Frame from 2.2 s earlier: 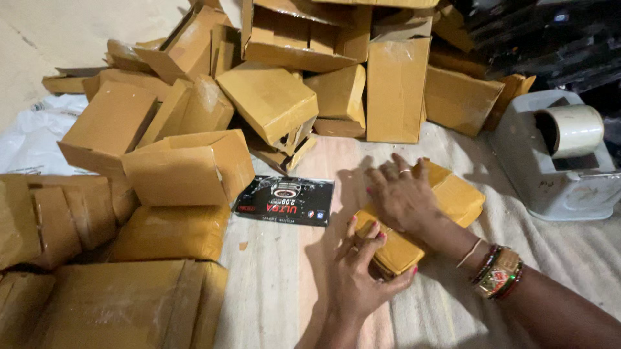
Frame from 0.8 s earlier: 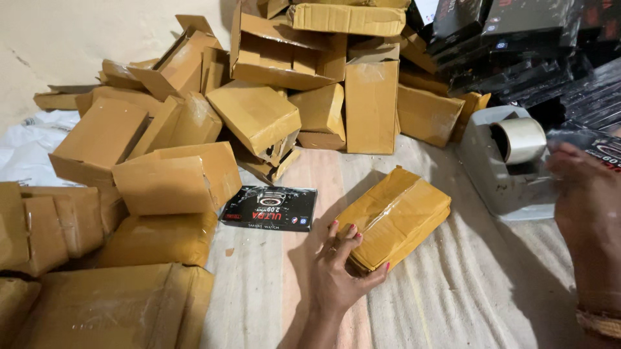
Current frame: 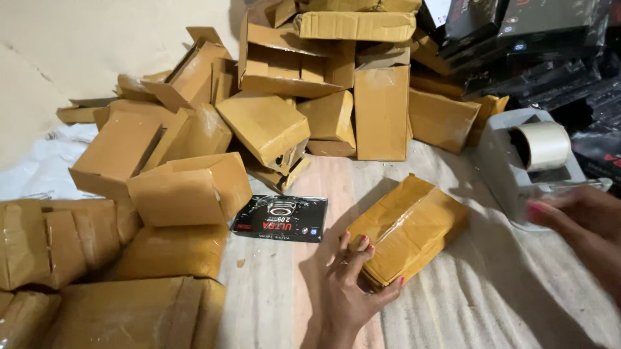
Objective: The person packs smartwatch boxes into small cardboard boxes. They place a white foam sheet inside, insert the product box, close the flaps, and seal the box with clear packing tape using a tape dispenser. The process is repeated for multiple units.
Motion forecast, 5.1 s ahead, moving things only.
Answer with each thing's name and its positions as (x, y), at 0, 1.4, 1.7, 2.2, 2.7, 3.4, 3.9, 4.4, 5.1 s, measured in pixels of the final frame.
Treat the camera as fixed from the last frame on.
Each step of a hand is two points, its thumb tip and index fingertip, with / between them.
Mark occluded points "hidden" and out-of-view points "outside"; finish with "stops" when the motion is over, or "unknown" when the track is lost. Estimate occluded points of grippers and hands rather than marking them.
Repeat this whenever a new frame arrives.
small taped brown cardboard box: (406, 229) (406, 233) (410, 233) (399, 236) (407, 237) (409, 238) (407, 241) (399, 239) (388, 242)
left hand: (397, 280)/(370, 249) (397, 251)/(350, 248) (388, 234)/(356, 242) (405, 213)/(382, 163) (411, 220)/(397, 193) (407, 208)/(399, 192) (368, 197)/(369, 167) (395, 215)/(384, 194) (393, 242)/(363, 204)
right hand: (531, 210)/(529, 209) (363, 187)/(368, 185) (367, 183)/(373, 181) (485, 137)/(484, 134) (457, 225)/(451, 221) (414, 207)/(460, 131) (391, 216)/(383, 194) (412, 181)/(398, 179) (414, 280)/(399, 212)

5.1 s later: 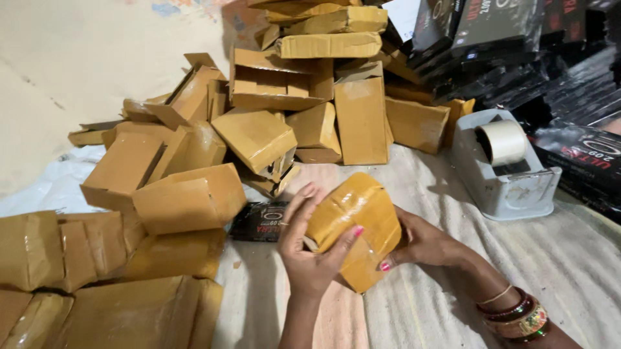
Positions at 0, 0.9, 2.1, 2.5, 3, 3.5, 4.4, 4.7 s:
small taped brown cardboard box: (356, 231) (367, 230) (402, 213) (378, 220) (383, 215) (367, 212) (363, 214) (357, 210)
left hand: (354, 227)/(324, 195) (371, 231)/(348, 212) (411, 263)/(399, 194) (401, 247)/(374, 189) (398, 228)/(389, 192) (380, 221)/(375, 188) (391, 233)/(365, 198) (383, 227)/(360, 200)
right hand: (384, 266)/(371, 207) (516, 165)/(527, 175) (541, 204)/(539, 201) (416, 199)/(416, 175) (468, 217)/(466, 221) (390, 233)/(388, 226) (378, 227)/(375, 196) (365, 216)/(371, 209)

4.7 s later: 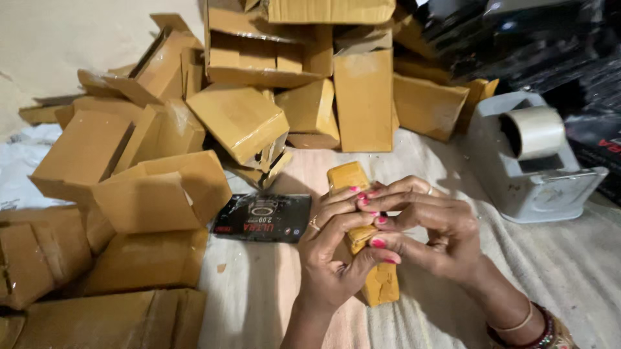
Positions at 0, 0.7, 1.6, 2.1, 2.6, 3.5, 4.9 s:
small taped brown cardboard box: (367, 234) (368, 234) (354, 240) (353, 265) (357, 302) (355, 293) (345, 283)
left hand: (402, 260)/(370, 220) (355, 218)/(359, 178) (362, 226)/(344, 196) (334, 281)/(329, 252) (322, 260)/(327, 233) (383, 340)/(314, 224) (355, 307)/(339, 261)
right hand: (378, 242)/(385, 232) (392, 205)/(378, 192) (363, 224)/(354, 221) (354, 247)/(334, 214) (343, 322)/(346, 238) (368, 305)/(344, 228) (392, 336)/(352, 239)

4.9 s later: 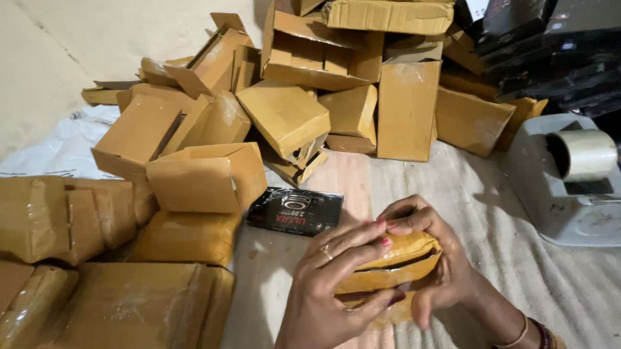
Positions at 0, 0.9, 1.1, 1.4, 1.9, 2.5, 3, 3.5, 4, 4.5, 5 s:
small taped brown cardboard box: (386, 271) (381, 260) (385, 271) (387, 288) (384, 288) (374, 279) (366, 274) (353, 268) (361, 267) (369, 280) (386, 279)
left hand: (394, 295)/(384, 249) (383, 272)/(374, 247) (384, 279)/(378, 254) (386, 288)/(377, 260) (390, 288)/(380, 266) (379, 274)/(368, 251) (367, 266)/(358, 242) (363, 286)/(339, 238) (336, 231)/(335, 202) (366, 262)/(351, 238) (408, 268)/(378, 225)
right hand: (430, 327)/(394, 232) (390, 299)/(398, 243) (402, 296)/(399, 249) (431, 252)/(411, 252) (614, 177)/(617, 180) outside (442, 312)/(436, 296) (376, 267)/(377, 239) (370, 277)/(370, 244) (373, 247)/(370, 233) (501, 236)/(444, 204)

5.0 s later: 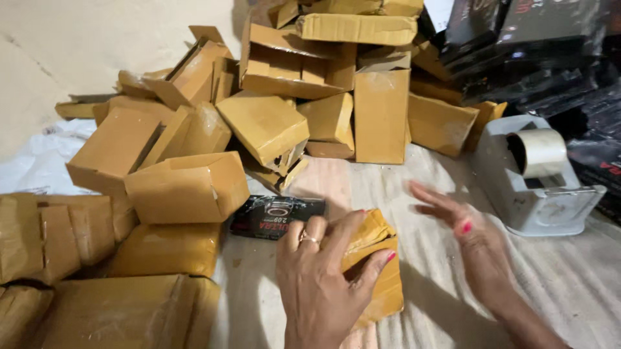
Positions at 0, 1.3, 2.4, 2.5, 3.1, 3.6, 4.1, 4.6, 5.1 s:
small taped brown cardboard box: (367, 267) (378, 276) (373, 273) (375, 273) (359, 274) (354, 271) (322, 277) (396, 253) (415, 245)
left hand: (387, 255)/(358, 217) (391, 256)/(374, 213) (377, 243)/(369, 221) (375, 241)/(367, 220) (363, 251)/(345, 208) (363, 253)/(349, 220) (300, 258)/(279, 217) (326, 280)/(326, 257) (382, 209)/(363, 187)
right hand: (467, 222)/(419, 197) (583, 214)/(583, 217) (405, 242)/(440, 158) (416, 233)/(446, 159) (377, 237)/(361, 232) (371, 232)/(369, 228) (358, 317)/(346, 269) (441, 272)/(434, 249) (375, 235)/(369, 197)

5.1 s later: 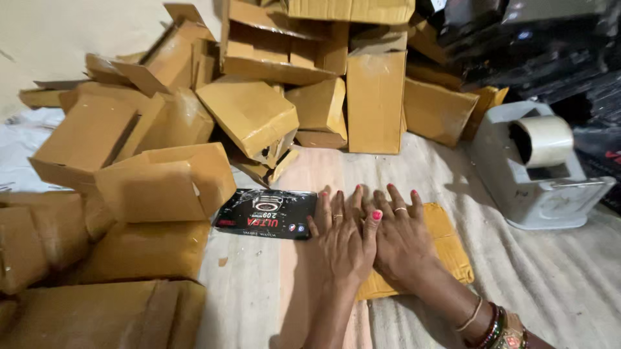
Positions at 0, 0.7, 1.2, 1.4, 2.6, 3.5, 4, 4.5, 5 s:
small taped brown cardboard box: (412, 250) (396, 254) (387, 245) (387, 247) (419, 333) (155, 256) (107, 231) (107, 240) (107, 240)
black Ultra smartwatch box: (265, 213) (265, 213) (265, 213) (265, 213) (265, 213) (265, 213) (265, 213) (265, 213) (242, 223)
left hand: (377, 212)/(355, 188) (359, 220)/(340, 197) (343, 227)/(328, 208) (340, 225)/(322, 218) (395, 263)/(356, 233) (116, 325)/(36, 339) (120, 302)/outside (97, 345)/outside outside
right hand: (369, 240)/(362, 199) (427, 224)/(421, 199) (426, 216)/(425, 198) (432, 219)/(439, 198) (396, 279)/(391, 242) (231, 200)/(239, 197) (157, 194)/(177, 185) (202, 210)/(217, 191) (278, 244)/(281, 187)

